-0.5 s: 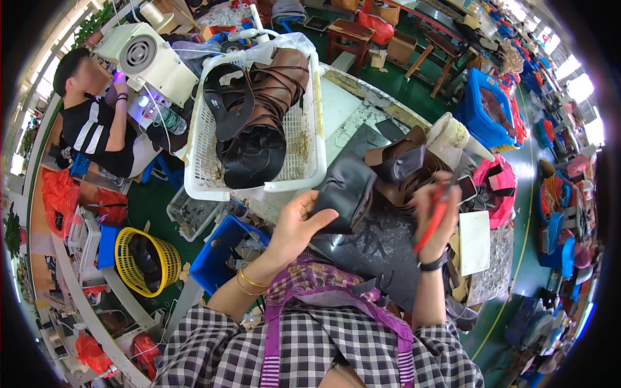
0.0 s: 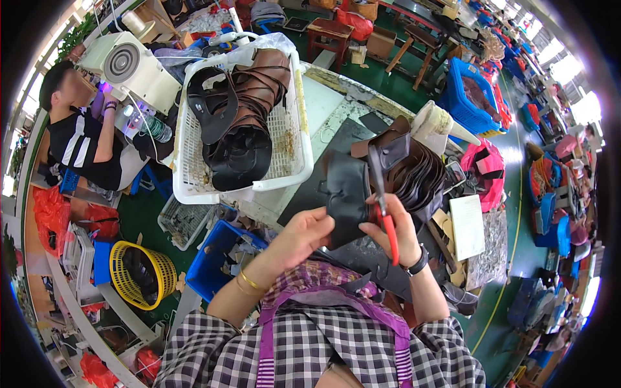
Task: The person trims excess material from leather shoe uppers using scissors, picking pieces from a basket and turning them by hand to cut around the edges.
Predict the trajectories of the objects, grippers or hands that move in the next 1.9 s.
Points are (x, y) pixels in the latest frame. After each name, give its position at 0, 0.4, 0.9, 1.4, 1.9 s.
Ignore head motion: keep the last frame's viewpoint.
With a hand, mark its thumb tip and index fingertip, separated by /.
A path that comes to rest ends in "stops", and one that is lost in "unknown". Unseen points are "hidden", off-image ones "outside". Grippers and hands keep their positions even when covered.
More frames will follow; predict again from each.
black leather shoe upper: (345, 197) (343, 201) (354, 233) (356, 230) (358, 255)
red-handled scissors: (381, 207) (375, 207) (385, 195) (388, 217) (388, 227)
left hand: (333, 214)/(345, 204) (337, 210)/(346, 225) (336, 229)/(347, 217) (321, 257)/(328, 241) (359, 227)/(367, 230)
right hand: (363, 225)/(372, 196) (364, 229)/(367, 207) (369, 212)/(372, 196) (386, 226)/(388, 207) (386, 231)/(389, 208)

